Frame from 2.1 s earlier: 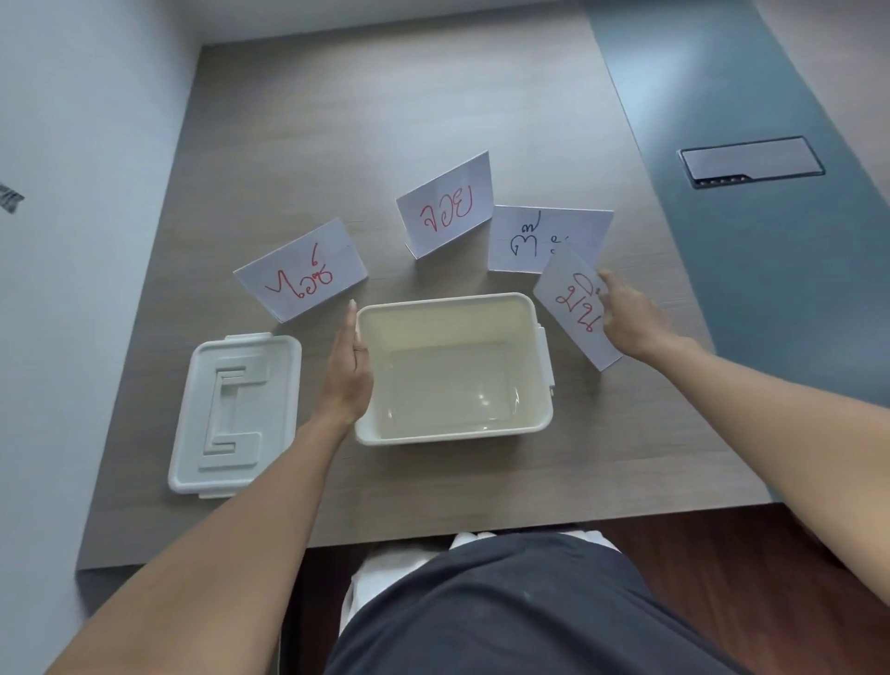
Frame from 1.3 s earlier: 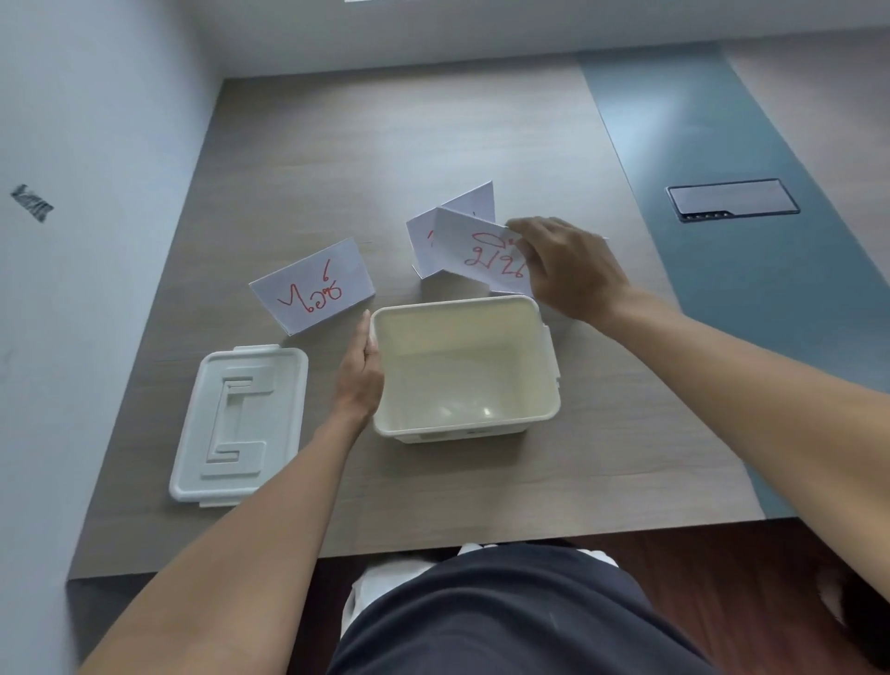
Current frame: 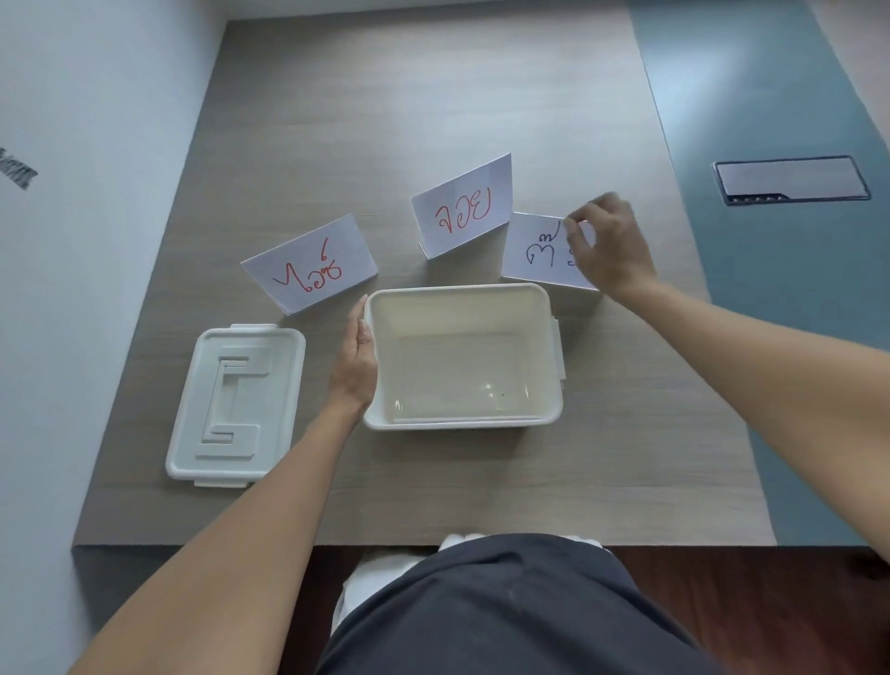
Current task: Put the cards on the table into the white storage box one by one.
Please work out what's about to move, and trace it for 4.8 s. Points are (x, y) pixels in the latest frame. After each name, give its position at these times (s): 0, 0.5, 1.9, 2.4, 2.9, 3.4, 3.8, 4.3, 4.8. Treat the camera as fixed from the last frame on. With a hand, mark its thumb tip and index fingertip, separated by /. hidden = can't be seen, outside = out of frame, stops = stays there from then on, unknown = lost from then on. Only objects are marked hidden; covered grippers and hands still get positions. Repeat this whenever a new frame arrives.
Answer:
white card with black writing ต๊ะ: (553, 252) (555, 257) (460, 406) (468, 402) (468, 402) (468, 402) (468, 402) hidden hidden
white card with red writing จอย: (464, 207) (464, 207) (464, 207) (464, 207) (465, 214) (456, 203) (448, 279) (463, 400) (471, 396)
left hand: (362, 323)/(366, 296) (363, 319)/(367, 295) (364, 316)/(368, 293) (366, 316)/(368, 290) (366, 317)/(366, 287) (370, 318)/(375, 280) (370, 317)/(373, 281) (369, 315)/(373, 283) (342, 291)/(344, 272)
right hand: (572, 223)/(574, 228) (598, 244)/(597, 246) (478, 387)/(485, 399) (455, 201)/(453, 185) (489, 196)/(466, 188) (490, 184)/(459, 153) (483, 263)/(454, 228) (488, 400)/(462, 387) (546, 298)/(540, 282)

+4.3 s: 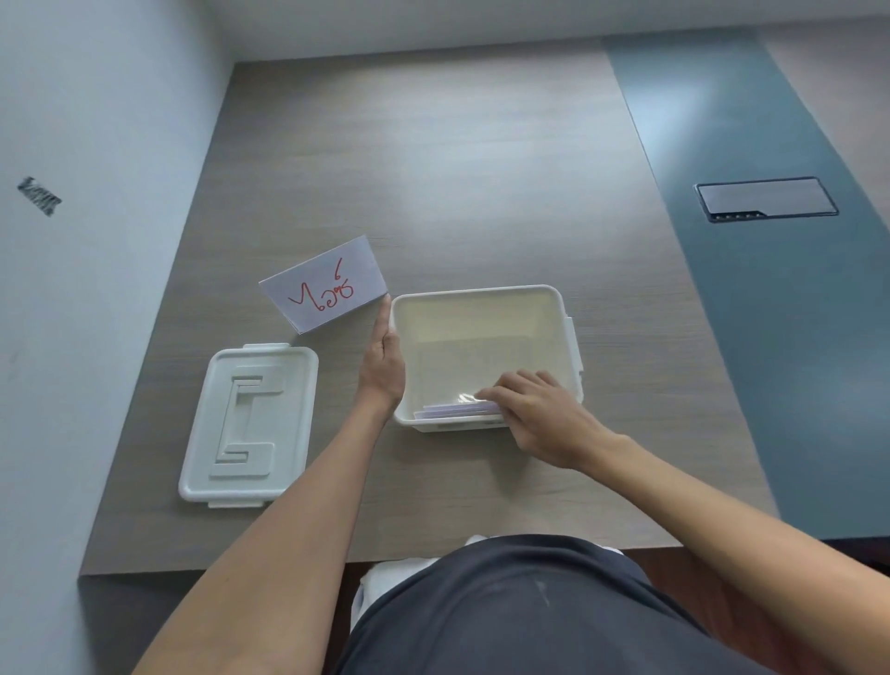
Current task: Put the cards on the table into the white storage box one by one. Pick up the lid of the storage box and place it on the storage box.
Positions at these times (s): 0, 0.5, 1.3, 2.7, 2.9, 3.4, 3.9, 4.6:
white card with red writing ไอซ์: (324, 285) (324, 285) (354, 255) (493, 397) stops
white storage box lid with handle: (250, 423) (250, 423) (250, 423) (250, 423) (250, 423) (250, 423) (250, 423) (268, 430)
left hand: (388, 326)/(390, 296) (360, 305)/(360, 287) (318, 248)/(324, 242) (440, 315)/(434, 276) (410, 308)/(392, 266) (238, 399)/(198, 372) (203, 499)/(184, 505) (227, 510)/(228, 513)
right hand: (506, 405)/(481, 393) (556, 306)/(548, 293) (560, 306)/(546, 298) (551, 297)/(562, 265) (512, 289)/(521, 244) (341, 326)/(331, 286) (242, 385)/(246, 350) (291, 365)/(304, 359)

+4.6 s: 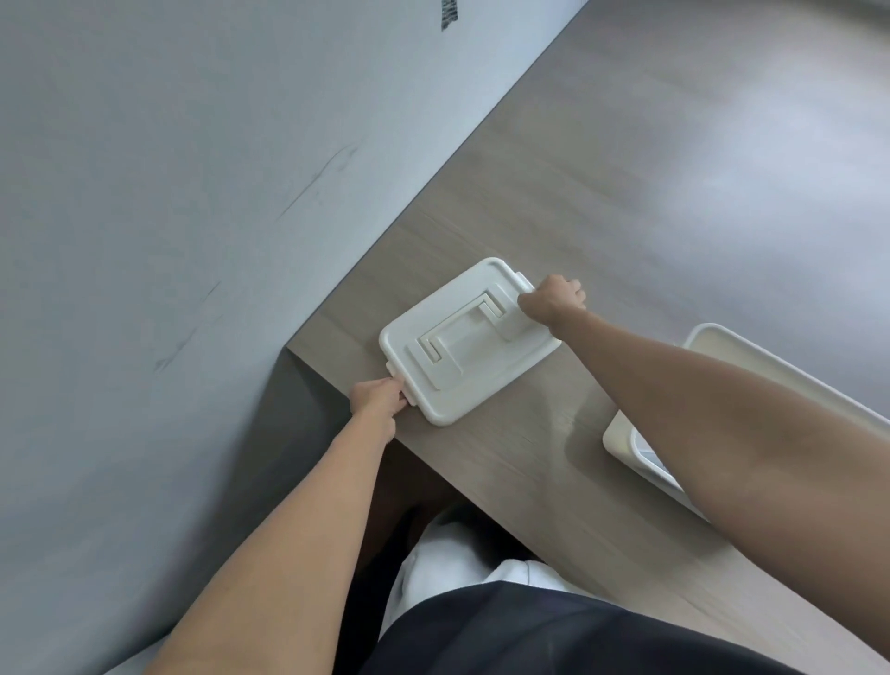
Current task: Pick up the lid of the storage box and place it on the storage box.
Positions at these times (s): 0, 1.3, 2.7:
white storage box lid with handle: (470, 340) (819, 391) (755, 440)
left hand: (407, 382)/(404, 384) (708, 333)/(676, 331) (675, 378)/(653, 373)
right hand: (530, 300)/(540, 300) outside outside/(868, 522)

